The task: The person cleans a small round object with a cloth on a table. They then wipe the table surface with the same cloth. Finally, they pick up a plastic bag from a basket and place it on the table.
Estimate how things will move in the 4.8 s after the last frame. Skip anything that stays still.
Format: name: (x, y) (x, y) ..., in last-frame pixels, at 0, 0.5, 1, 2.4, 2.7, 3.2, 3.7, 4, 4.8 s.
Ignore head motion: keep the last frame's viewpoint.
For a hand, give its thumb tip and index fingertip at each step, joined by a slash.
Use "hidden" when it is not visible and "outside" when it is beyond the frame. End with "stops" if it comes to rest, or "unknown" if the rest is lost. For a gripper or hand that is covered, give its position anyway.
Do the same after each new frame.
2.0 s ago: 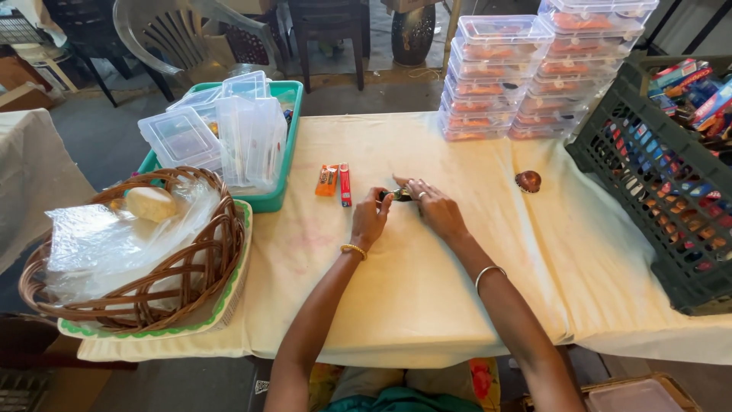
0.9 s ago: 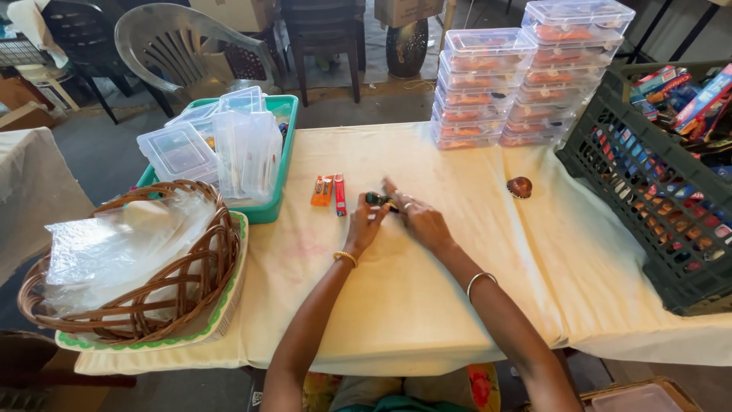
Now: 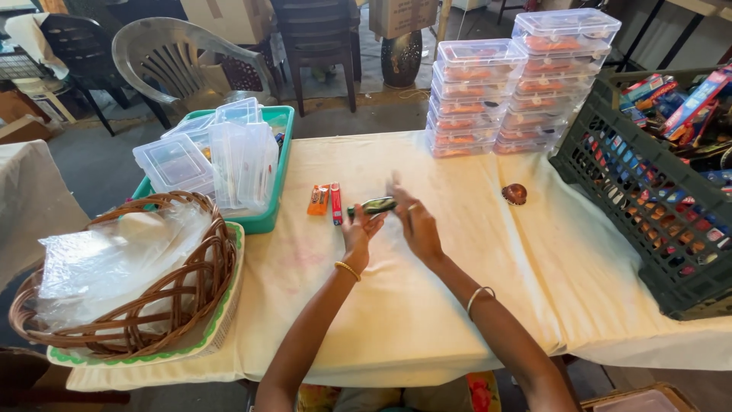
small dark green bottle: (373, 207) (391, 210) (369, 219) (399, 222) (397, 220) (397, 240) (402, 230) (390, 206) (406, 202)
brown cloth: (396, 189) (409, 200) (374, 190) (408, 232) (408, 231) (417, 228) (420, 231) (425, 206) (391, 220)
left hand: (358, 203)/(368, 207) (390, 218)/(393, 207) (358, 204)/(372, 205) (385, 230)/(394, 215) (383, 227)/(393, 212) (402, 248)/(400, 249) (400, 236)/(392, 228) (394, 223)/(381, 202) (386, 233)/(391, 210)
right hand: (398, 205)/(399, 188) (417, 202)/(416, 194) (403, 222)/(383, 203) (399, 220)/(406, 222) (407, 203)/(401, 225) (411, 213)/(414, 222) (424, 204)/(424, 230) (443, 196)/(423, 204) (405, 206)/(394, 213)

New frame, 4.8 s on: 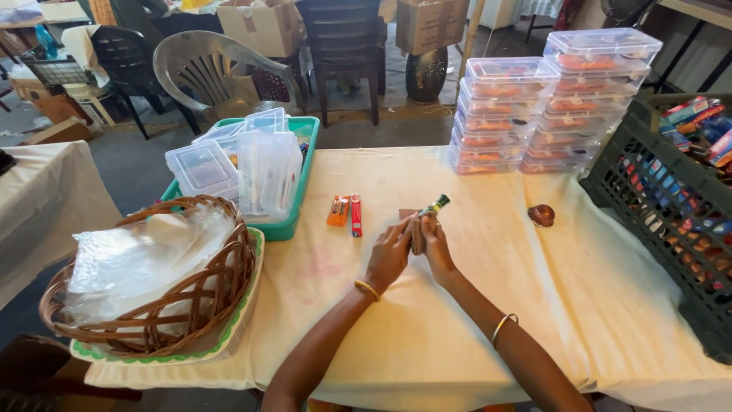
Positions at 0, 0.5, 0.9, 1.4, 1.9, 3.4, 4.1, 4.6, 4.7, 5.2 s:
small dark green bottle: (429, 212) (438, 213) (443, 218) (440, 215) (442, 215) (427, 236) (400, 242) (337, 222) stops
brown cloth: (413, 229) (420, 231) (424, 228) (425, 234) (428, 234) (422, 228) (476, 233) (559, 229) (547, 227) (539, 229)
small round brown object: (541, 215) (541, 215) (541, 215) (541, 215) (541, 215) (541, 215) (541, 215) (513, 216) (495, 219) (418, 242)
left hand: (408, 242)/(413, 219) (418, 247)/(422, 224) (437, 260)/(434, 233) (423, 252)/(423, 234) (428, 252)/(421, 236) (418, 253)/(415, 260) (391, 229)/(379, 234) (331, 224)/(325, 232) (334, 225)/(326, 232) (387, 248)/(383, 231)
right hand: (428, 216)/(416, 223) (432, 219)/(410, 222) (452, 214)/(433, 221) (436, 221)/(426, 233) (444, 215)/(415, 222) (417, 249)/(407, 236) (472, 217)/(478, 238) (506, 221)/(526, 213) (490, 226)/(506, 213) (424, 248)/(430, 226)

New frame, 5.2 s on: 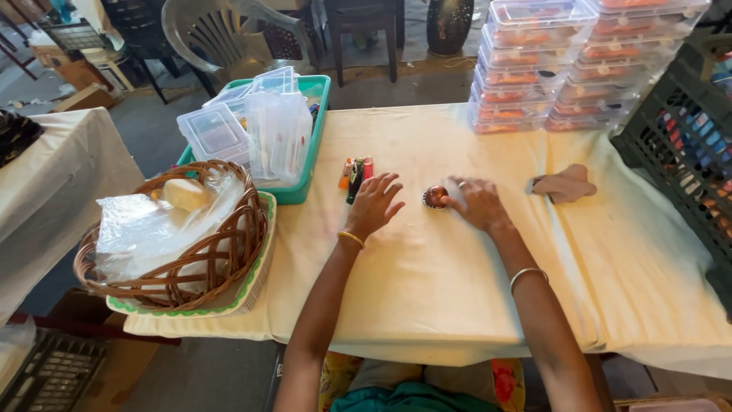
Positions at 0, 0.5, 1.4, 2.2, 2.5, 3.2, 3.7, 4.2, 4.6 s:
brown cloth: (565, 184) (576, 176) (443, 183) (428, 174) (420, 155) (440, 171) (442, 178) (442, 168) (426, 182)
small round brown object: (436, 197) (441, 192) (438, 193) (422, 192) (426, 189) (436, 182) (439, 184) (429, 177) (420, 172)
orange battery pack: (345, 174) (361, 163) stops
left hand: (403, 202)/(400, 186) (370, 185)/(372, 179) (426, 205)/(436, 169) (430, 174)/(431, 167) (423, 175)/(431, 165) (437, 180)/(440, 173) (448, 192)/(436, 175) (445, 193)/(439, 172) (429, 178)/(416, 159)
right hand: (442, 203)/(449, 182) (551, 186)/(552, 178) (432, 202)/(444, 170) (423, 184)/(417, 167) (422, 183)/(419, 159) (449, 170)/(438, 162) (454, 168)/(437, 172) (467, 171)/(441, 159) (447, 172)/(421, 172)

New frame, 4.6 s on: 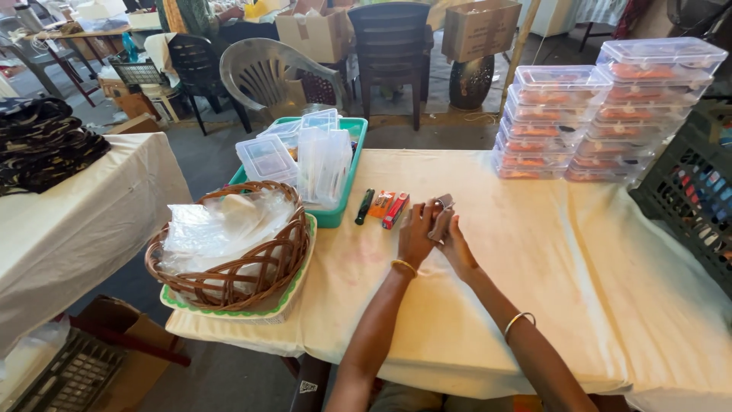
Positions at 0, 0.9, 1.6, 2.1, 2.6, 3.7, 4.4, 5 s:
brown cloth: (440, 221) (467, 211) (441, 210) (430, 213) (425, 214) (448, 216) (449, 209) (439, 219)
small round brown object: (436, 212) (473, 230) hidden hidden hidden (441, 215) (430, 216) (431, 221)
left hand: (444, 218)/(432, 199) (471, 242)/(473, 213) (454, 231)/(452, 211) (438, 225)/(432, 215) (438, 224)/(428, 209) (451, 230)/(444, 204) (443, 227)/(437, 208) (420, 211)/(440, 207)
right hand: (461, 213)/(437, 212) (490, 214)/(461, 208) (439, 218)/(438, 198) (433, 223)/(431, 202) (429, 229)/(435, 203) (465, 207)/(445, 206) (453, 220)/(463, 193) (439, 228)/(437, 210)

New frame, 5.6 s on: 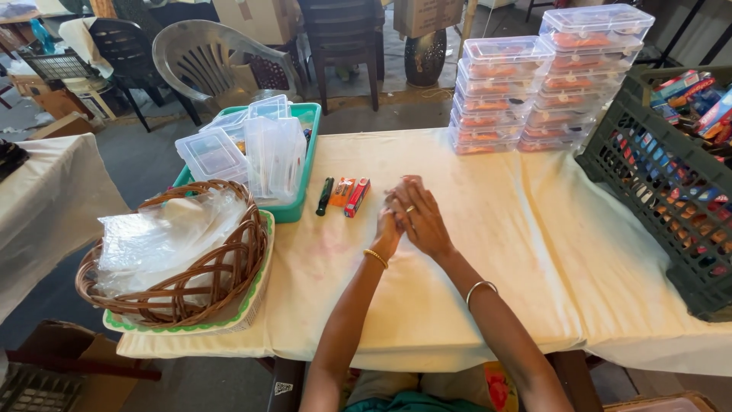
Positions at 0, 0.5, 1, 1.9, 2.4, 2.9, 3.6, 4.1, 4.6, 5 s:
brown cloth: (408, 189) (408, 195) (408, 203) (423, 204) (418, 210) (427, 204) (422, 207) (422, 207) (425, 208) (430, 204)
small round brown object: (397, 209) (407, 218) (410, 224) (415, 214) (418, 215) (422, 217) (418, 222) (418, 225) (422, 225) (424, 220)
left hand: (394, 201)/(404, 195) (410, 205)/(420, 202) (413, 205)/(418, 202) (425, 220)/(417, 208) (421, 229)/(421, 200) (430, 230)/(424, 210) (423, 233)/(424, 206) (424, 233)/(422, 209) (426, 235)/(424, 217) (428, 233)/(428, 212)
right hand: (403, 211)/(396, 192) (417, 202)/(411, 183) (415, 205)/(409, 187) (434, 197)/(435, 179) (420, 211)/(430, 183) (431, 201)/(437, 181) (425, 209)/(432, 201) (430, 205)/(426, 198) (431, 205)/(427, 194) (437, 203)/(429, 194)

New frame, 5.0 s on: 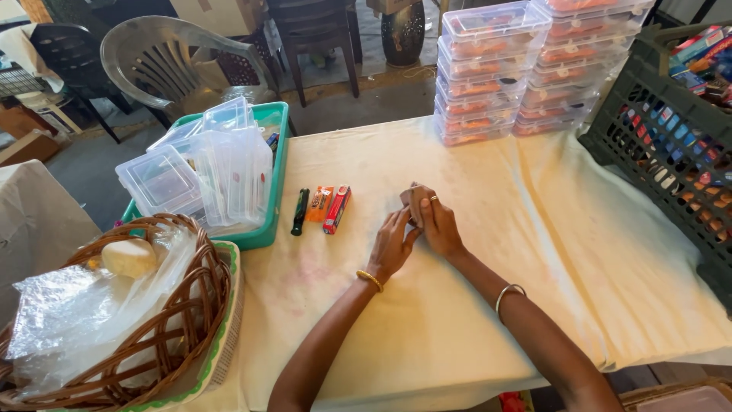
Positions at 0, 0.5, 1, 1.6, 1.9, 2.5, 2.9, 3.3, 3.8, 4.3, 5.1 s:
brown cloth: (415, 201) (409, 204) (409, 205) (401, 202) (398, 207) (408, 202) (406, 201) (400, 205) (407, 202) stops
right hand: (422, 200)/(414, 191) (419, 201)/(409, 198) (417, 200)/(410, 191) (404, 215)/(399, 199) (403, 212)/(396, 201) (409, 207)/(406, 190) (405, 214)/(402, 192) (402, 215)/(399, 191) (407, 208)/(406, 187) (415, 206)/(410, 203) (419, 201)/(415, 206)

